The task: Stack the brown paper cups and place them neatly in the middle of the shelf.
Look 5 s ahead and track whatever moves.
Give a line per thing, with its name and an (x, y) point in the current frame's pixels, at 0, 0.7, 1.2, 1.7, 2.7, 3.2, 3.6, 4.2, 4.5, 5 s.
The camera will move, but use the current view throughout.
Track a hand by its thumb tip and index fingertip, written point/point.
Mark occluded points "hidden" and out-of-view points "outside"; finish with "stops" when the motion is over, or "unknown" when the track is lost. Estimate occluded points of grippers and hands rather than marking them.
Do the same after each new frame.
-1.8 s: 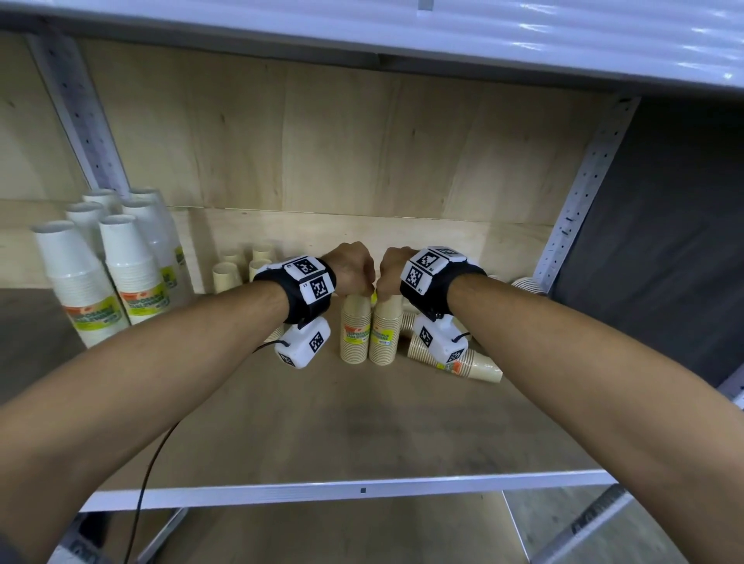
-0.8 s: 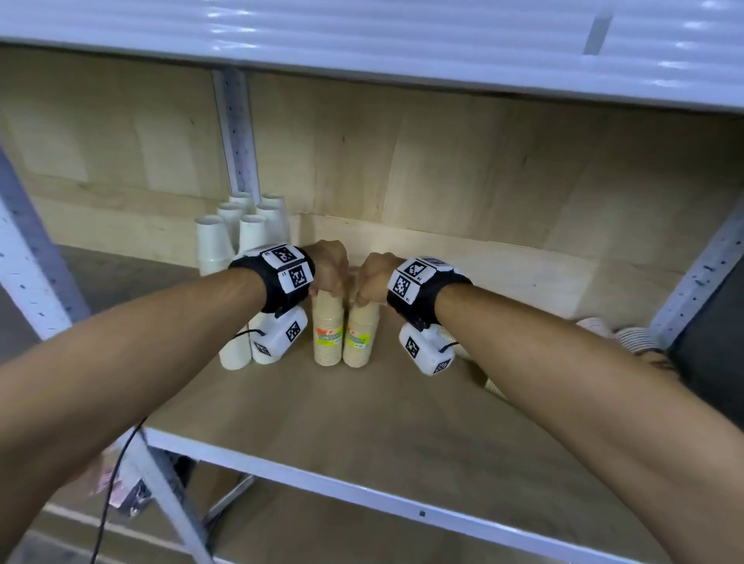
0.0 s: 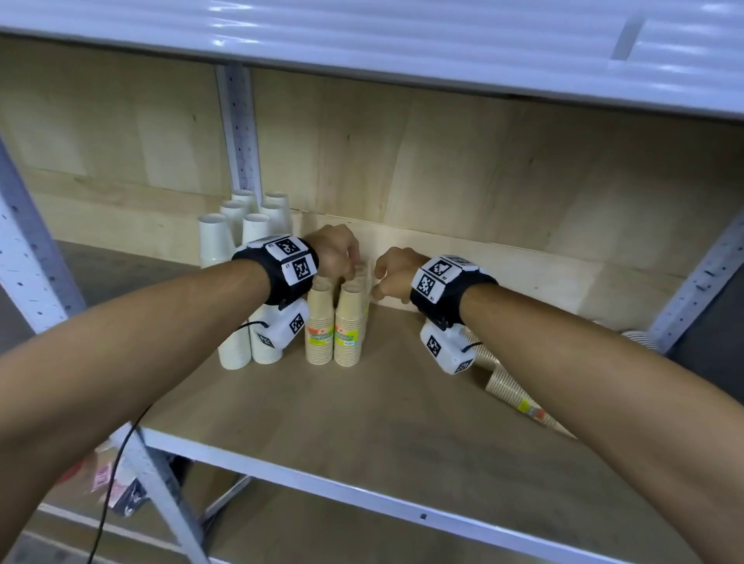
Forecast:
stack of brown paper cups: (503, 352) (503, 352) (520, 342) (515, 344) (481, 334) (473, 345) stops
stack of brown paper cups: (527, 404) (527, 404) (535, 399) (531, 404) (496, 362) (489, 361) stops
left hand: (351, 275)/(356, 266) (485, 327)/(491, 311) (491, 354)/(501, 343) (482, 366)/(499, 349) (470, 348)/(479, 315) (469, 335)/(477, 308) (467, 321)/(482, 306) (482, 316)/(489, 299) (483, 317)/(478, 305) (490, 316)/(484, 306)
right hand: (371, 296)/(381, 279) (505, 356)/(517, 347) (537, 405)/(560, 400) (537, 415)/(545, 391) (505, 339)/(507, 326) (490, 337)/(492, 315) (482, 332)/(499, 320) stops

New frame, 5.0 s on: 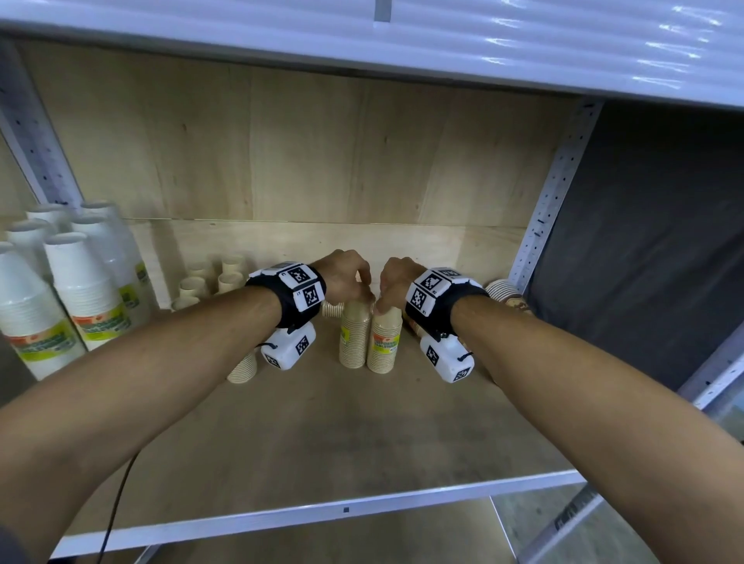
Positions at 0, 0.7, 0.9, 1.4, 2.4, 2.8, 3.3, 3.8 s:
stack of brown paper cups: (353, 334) (353, 335) (354, 336) (309, 355) (177, 383) (169, 336) stops
stack of brown paper cups: (384, 340) (383, 338) (385, 338) (361, 347) (229, 369) (224, 368) (215, 324) (215, 324)
stack of brown paper cups: (332, 309) (332, 309) (332, 309) (332, 309) (332, 309) (332, 309) (332, 309) (377, 300)
left hand: (375, 296)/(370, 287) (368, 302)/(371, 292) (370, 305)/(368, 295) (318, 314)/(317, 303) (189, 347)/(182, 335) (176, 326)/(180, 312) (307, 296)/(313, 270) (379, 313)/(382, 282)
right hand: (372, 313)/(384, 295) (371, 313)/(386, 295) (374, 313)/(388, 299) (340, 320)/(358, 299) (200, 353)/(219, 333) (194, 328)/(223, 318) (338, 284)/(349, 271) (402, 316)/(418, 292)

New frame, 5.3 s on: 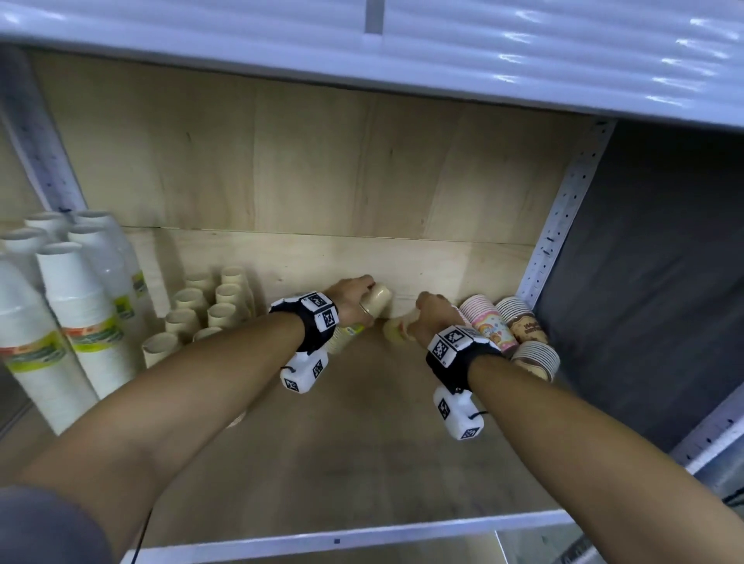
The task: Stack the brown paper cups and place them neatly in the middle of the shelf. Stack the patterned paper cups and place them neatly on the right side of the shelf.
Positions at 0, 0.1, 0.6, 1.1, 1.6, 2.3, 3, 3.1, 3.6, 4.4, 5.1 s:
stack of brown paper cups: (359, 319) (356, 320) (357, 345) (359, 357) (359, 361) (359, 364) (310, 396) (292, 403) (179, 445) (148, 443) (147, 383)
stack of brown paper cups: (402, 329) (403, 334) (390, 352) (391, 361) (391, 362) (393, 362) (361, 382) (340, 392) (240, 429) (205, 425) (200, 368)
left hand: (374, 322)/(370, 288) (373, 321)/(366, 290) (363, 338)/(358, 310) (370, 342)/(367, 314) (373, 320)/(374, 301) (373, 324)/(372, 306) (309, 346)/(312, 334) (292, 351)/(295, 336) (178, 392)/(188, 365) (137, 384)/(165, 359) (338, 311)/(342, 291)
right hand: (411, 324)/(421, 308) (414, 318)/(418, 300) (385, 327)/(383, 300) (384, 332)/(386, 309) (386, 329)/(395, 318) (394, 323)/(397, 312) (352, 342)/(360, 333) (331, 350)/(338, 338) (228, 389)/(240, 372) (181, 370)/(208, 356) (397, 321)/(404, 318)

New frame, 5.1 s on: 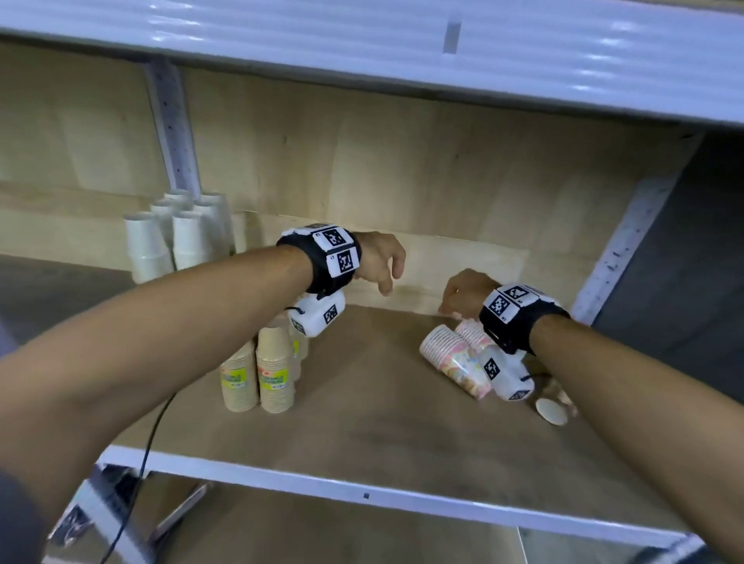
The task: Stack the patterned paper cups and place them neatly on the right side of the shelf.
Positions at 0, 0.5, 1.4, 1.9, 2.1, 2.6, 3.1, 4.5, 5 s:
stack of pink patterned cups: (456, 362) (456, 362) (475, 355) (441, 330) (438, 340) (438, 341) (374, 335) (381, 315) (381, 315)
stack of pink patterned cups: (475, 337) (475, 337) (493, 325) (484, 330) (484, 343) (481, 346) (486, 331) (496, 307) (496, 307)
stack of brown patterned cups: (556, 404) (556, 404) (556, 404) (556, 404) (556, 404) (556, 404) (556, 404) (556, 404) (581, 375)
left hand: (390, 292)/(395, 276) (461, 349)/(475, 328) (459, 370)/(480, 336) (446, 334)/(455, 301) (443, 337)/(448, 305) (451, 325)/(457, 308) (375, 319)/(381, 305) (555, 353)/(538, 329) (596, 406)/(564, 368)
right hand: (443, 310)/(450, 310) (494, 355)/(498, 338) (495, 353)/(498, 336) (488, 332)/(497, 315) (474, 328)/(486, 329) (471, 325)/(480, 317) (478, 316)/(486, 304) (570, 322)/(589, 302) (570, 330)/(586, 337)

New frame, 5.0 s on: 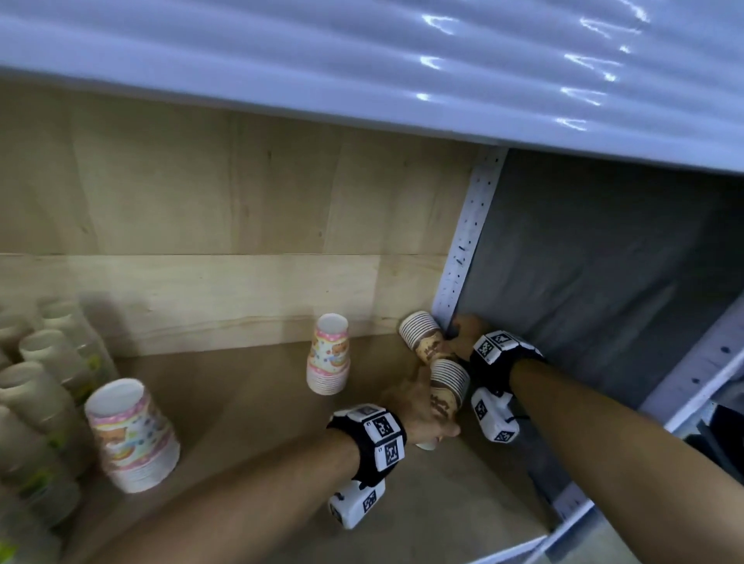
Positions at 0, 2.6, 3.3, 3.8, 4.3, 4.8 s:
stack of pink patterned cups: (329, 354) (329, 354) (329, 354) (329, 354) (338, 368) (346, 342)
stack of brown patterned cups: (442, 398) hidden (211, 432) (220, 435) stops
stack of brown patterned cups: (425, 337) (388, 374) (373, 377) (379, 373) (383, 367) (389, 343)
right hand: (431, 337)/(447, 338) (380, 335)/(386, 310) (363, 344)/(369, 320) (360, 332)/(375, 313) (358, 330)/(375, 317) (373, 317)/(379, 303)

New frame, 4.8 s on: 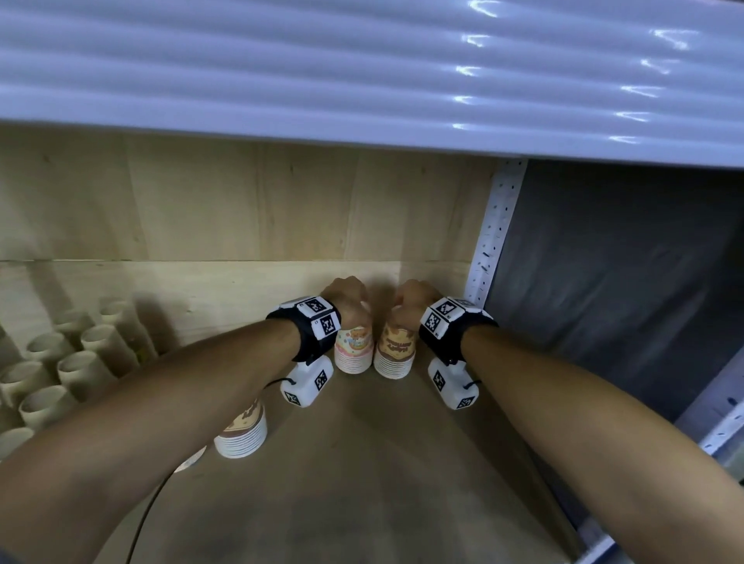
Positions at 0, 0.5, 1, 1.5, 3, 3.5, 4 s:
stack of pink patterned cups: (191, 457) (191, 457) (191, 457) (191, 457) hidden (310, 385) (367, 372)
stack of pink patterned cups: (355, 344) (362, 333) (361, 331) (341, 367) (341, 367) (341, 367) hidden
stack of brown patterned cups: (241, 427) (241, 427) (241, 427) (241, 427) (272, 404) (370, 382) (410, 369)
stack of brown patterned cups: (395, 347) (400, 330) (398, 328) hidden (387, 413) stops
left hand: (369, 316)/(364, 296) (374, 309)/(368, 293) (368, 302)/(356, 278) (276, 303)/(253, 298) unknown
right hand: (392, 322)/(399, 309) (393, 309)/(393, 307) (394, 312)/(387, 298) (324, 305)/(325, 291) (269, 379)/(255, 349) (363, 361)/(363, 348) (398, 350)/(399, 339)

